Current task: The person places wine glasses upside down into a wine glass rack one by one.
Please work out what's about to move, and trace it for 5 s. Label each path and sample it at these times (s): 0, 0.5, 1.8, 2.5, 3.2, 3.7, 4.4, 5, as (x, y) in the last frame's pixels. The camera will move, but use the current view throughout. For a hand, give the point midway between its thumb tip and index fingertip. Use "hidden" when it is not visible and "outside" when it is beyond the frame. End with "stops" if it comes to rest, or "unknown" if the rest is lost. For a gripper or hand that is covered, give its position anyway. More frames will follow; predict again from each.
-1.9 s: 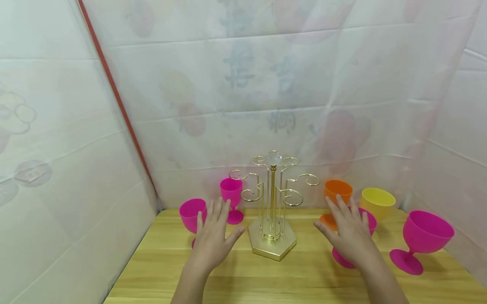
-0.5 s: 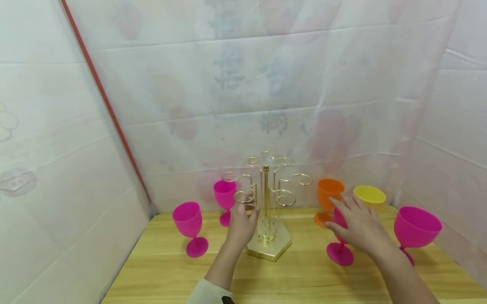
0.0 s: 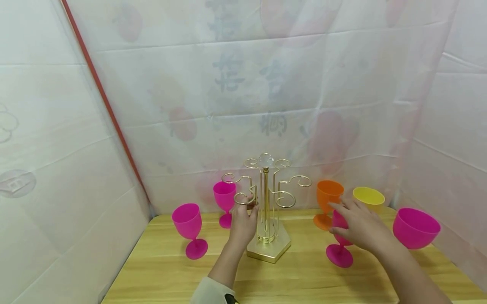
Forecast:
pink plastic wine glass: (345, 234) (344, 234) (343, 233) (341, 232) (339, 231) (336, 232) (327, 236) (321, 236)
left hand: (260, 203) (260, 203) (261, 204) (262, 206) (261, 206) (262, 206) (259, 204) (259, 215)
right hand: (334, 221) (338, 228) (341, 231) (340, 230) (339, 231) (335, 232) stops

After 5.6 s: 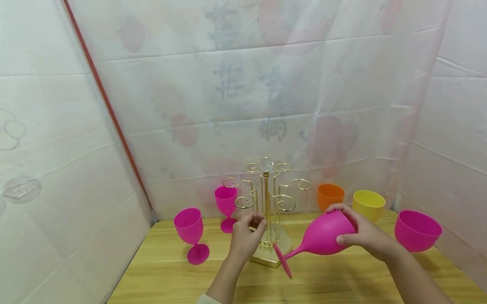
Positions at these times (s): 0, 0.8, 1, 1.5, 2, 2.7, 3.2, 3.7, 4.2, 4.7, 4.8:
pink plastic wine glass: (322, 236) (316, 235) (317, 233) (314, 230) (312, 229) (307, 230) (303, 232) (301, 234) stops
left hand: (270, 225) (287, 233) (290, 235) (296, 233) (299, 230) (297, 219) (297, 220) (298, 220) (301, 221) (305, 227) (306, 228)
right hand: (338, 226) (335, 224) (336, 223) (333, 222) (329, 221) (323, 225) (316, 230) (310, 237) (303, 241) stops

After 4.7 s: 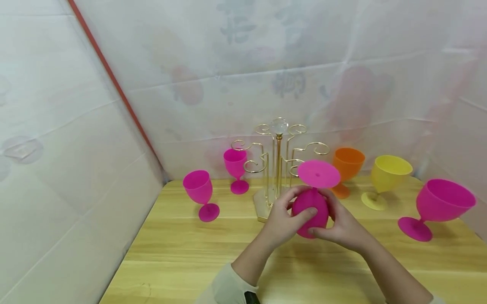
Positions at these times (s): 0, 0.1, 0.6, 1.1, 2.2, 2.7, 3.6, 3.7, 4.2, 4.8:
pink plastic wine glass: (312, 206) (311, 205) (311, 204) (311, 202) (312, 195) (315, 187) (311, 177) stops
left hand: (319, 200) (319, 201) (321, 201) (320, 198) (319, 192) (313, 188) (290, 182) (289, 181) (288, 183) (287, 185)
right hand: (315, 211) (314, 212) (316, 209) (317, 206) (317, 200) (318, 191) (314, 180) stops

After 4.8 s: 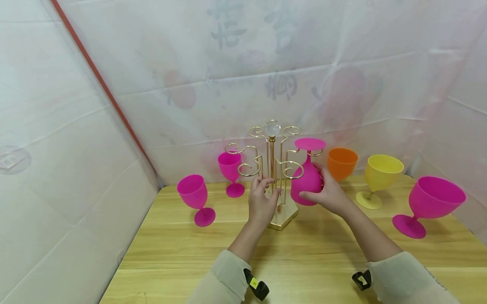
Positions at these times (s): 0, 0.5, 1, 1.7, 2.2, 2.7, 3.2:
right hand: (311, 178) (315, 179) (315, 180) (314, 179) (314, 179) (315, 179) (325, 183)

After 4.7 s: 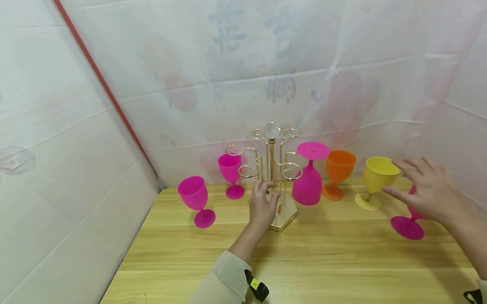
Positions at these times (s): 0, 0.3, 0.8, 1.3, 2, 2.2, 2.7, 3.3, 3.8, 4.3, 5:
pink plastic wine glass: (426, 206) (426, 206) (426, 206) (425, 206) (423, 208) (417, 208) (395, 212) (373, 214) (353, 215) (346, 214) (341, 213)
left hand: (282, 191) (282, 191) (282, 192) (280, 192) (279, 193) (277, 193) (275, 194) (276, 196) (275, 197) (280, 199) (297, 208)
right hand: (398, 175) (405, 172) (410, 175) (411, 186) (412, 200) (409, 201) (392, 207) (376, 210) (363, 207) (361, 204) (360, 199)

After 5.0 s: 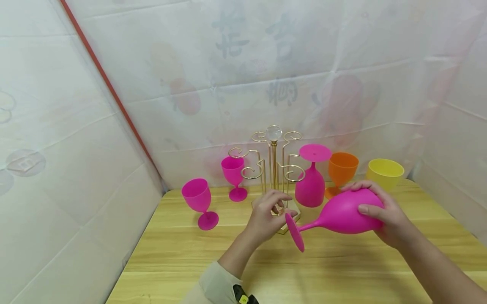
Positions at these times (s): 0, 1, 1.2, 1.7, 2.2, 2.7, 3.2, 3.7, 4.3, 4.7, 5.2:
pink plastic wine glass: (343, 215) (336, 212) (334, 211) (331, 211) (324, 213) (316, 216) (311, 221) (304, 223) (297, 215) (290, 207) (284, 200)
left hand: (299, 210) (321, 220) (321, 218) (320, 216) (314, 208) (307, 203) (310, 204) (310, 210) (306, 209) (302, 204) (292, 199)
right hand: (362, 200) (356, 194) (354, 194) (350, 195) (341, 200) (328, 213) (317, 224) (305, 227) (297, 220) (291, 211) (286, 204)

